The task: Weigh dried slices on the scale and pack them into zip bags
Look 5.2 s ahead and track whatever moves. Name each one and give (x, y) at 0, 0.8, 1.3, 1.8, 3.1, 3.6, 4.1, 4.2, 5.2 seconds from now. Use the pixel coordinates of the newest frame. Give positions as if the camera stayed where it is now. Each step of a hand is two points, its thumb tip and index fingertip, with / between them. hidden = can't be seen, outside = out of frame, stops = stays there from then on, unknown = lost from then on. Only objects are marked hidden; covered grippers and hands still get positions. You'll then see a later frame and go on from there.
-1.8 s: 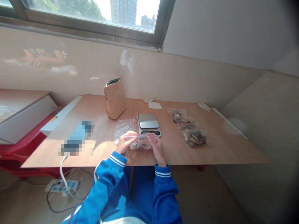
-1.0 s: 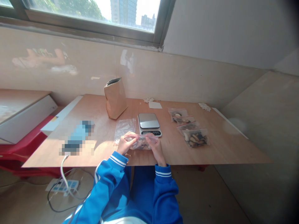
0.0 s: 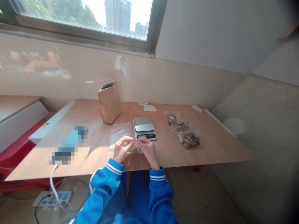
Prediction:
clear zip bag filled with dried slices: (135, 147) (138, 143) (154, 130) (163, 122) stops
brown paper pouch with red label: (110, 103) (110, 103) (110, 103) (111, 104) (124, 117) (129, 123) (122, 119) (121, 118) (118, 111)
left hand: (135, 141)/(134, 142) (122, 129)/(134, 136) (109, 122)/(106, 118) (113, 121)/(107, 118) (106, 122)/(107, 115) (111, 122)/(111, 114) (109, 122)/(110, 117) (109, 122)/(111, 118) (109, 121)/(107, 121)
right hand: (136, 142)/(136, 142) (154, 133)/(150, 135) unknown

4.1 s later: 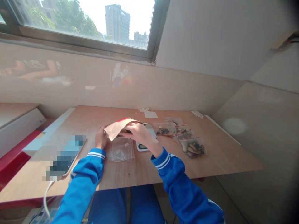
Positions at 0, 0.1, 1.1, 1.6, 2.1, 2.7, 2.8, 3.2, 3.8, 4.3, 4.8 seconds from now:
brown paper pouch with red label: (122, 127) (121, 126) (118, 119) (118, 117) (119, 117) (119, 117) (119, 117) (119, 116) (118, 116) stops

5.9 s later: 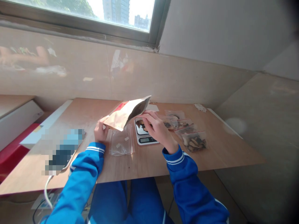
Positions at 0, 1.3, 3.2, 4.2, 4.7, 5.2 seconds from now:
brown paper pouch with red label: (125, 113) (131, 124) (108, 105) stops
smartphone with white cable: (66, 151) (66, 151) (66, 151) (69, 144) (69, 148) (70, 147)
left hand: (108, 125)/(106, 118) (109, 125)/(111, 119) (108, 123)/(96, 113) (81, 139)/(62, 143) (80, 145)/(64, 147) (81, 144)/(63, 143)
right hand: (145, 119)/(137, 118) (135, 124)/(129, 116) (159, 127)/(157, 125) (165, 134)/(161, 131) (165, 134)/(161, 131) (163, 134)/(158, 131)

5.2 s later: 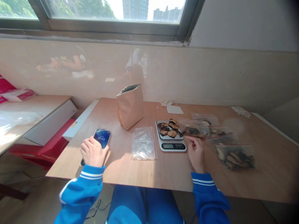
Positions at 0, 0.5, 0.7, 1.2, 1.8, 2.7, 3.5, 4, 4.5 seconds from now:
smartphone with white cable: (98, 145) (100, 146) (104, 146) (109, 144) (105, 141) (101, 138) (98, 142) stops
clear zip bag with red seal: (143, 144) (143, 144) (143, 144) (143, 144) (143, 144) (143, 144) (143, 144) (142, 141) (149, 140)
left hand: (106, 143)/(92, 140) (108, 144)/(94, 136) (112, 145)/(96, 135) (117, 144)/(102, 132) (114, 140)/(100, 134) (113, 132)/(98, 128) (147, 149)/(149, 145) (150, 146)/(149, 138) (152, 149)/(154, 139)
right hand: (191, 141)/(185, 138) (169, 130)/(163, 127) (162, 130)/(157, 125) (161, 130)/(156, 127) (166, 128)/(162, 124) (157, 131)/(154, 129) (165, 135)/(163, 135) (187, 149)/(181, 146) (163, 152)/(159, 148)

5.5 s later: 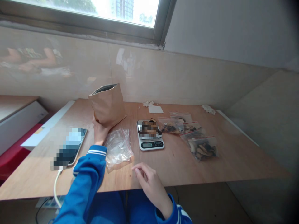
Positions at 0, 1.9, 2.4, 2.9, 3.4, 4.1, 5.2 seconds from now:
brown paper pouch with red label: (108, 107) (129, 134) (102, 106) stops
clear zip bag with red seal: (119, 150) (119, 150) (119, 150) (119, 150) (122, 147) (129, 157) (125, 137)
left hand: (113, 123)/(95, 113) (108, 126)/(104, 124) (104, 123)/(96, 122) (105, 124)/(93, 122) (116, 134)/(113, 134) (129, 149)/(129, 152) (111, 129)/(115, 129)

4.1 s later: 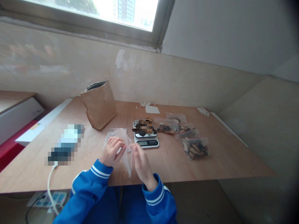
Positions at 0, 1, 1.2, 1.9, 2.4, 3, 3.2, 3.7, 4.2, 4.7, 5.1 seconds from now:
clear zip bag with red seal: (122, 149) (121, 133) (122, 133) (122, 135) (120, 137) stops
bunch of dried brown slices: (145, 128) (143, 126) (144, 126) (144, 125) (144, 124) (142, 126) (143, 126) (131, 124) (121, 129) stops
left hand: (124, 145)/(124, 148) (107, 126)/(112, 127) (108, 126)/(113, 127) (109, 126)/(113, 127) (110, 126)/(113, 128) (107, 125)/(111, 128) (108, 125)/(111, 128) (110, 125)/(113, 128) (109, 125)/(113, 128) (107, 124)/(111, 128) (107, 125)/(109, 128)
right hand: (132, 147)/(128, 151) (141, 131)/(146, 122) (144, 129)/(146, 123) (148, 118)/(148, 122) (120, 124)/(119, 121) (137, 125)/(140, 122) (141, 123)/(144, 124) (128, 122)/(130, 127) (118, 117)/(119, 121) (135, 119)/(132, 117) (145, 129)/(144, 128)

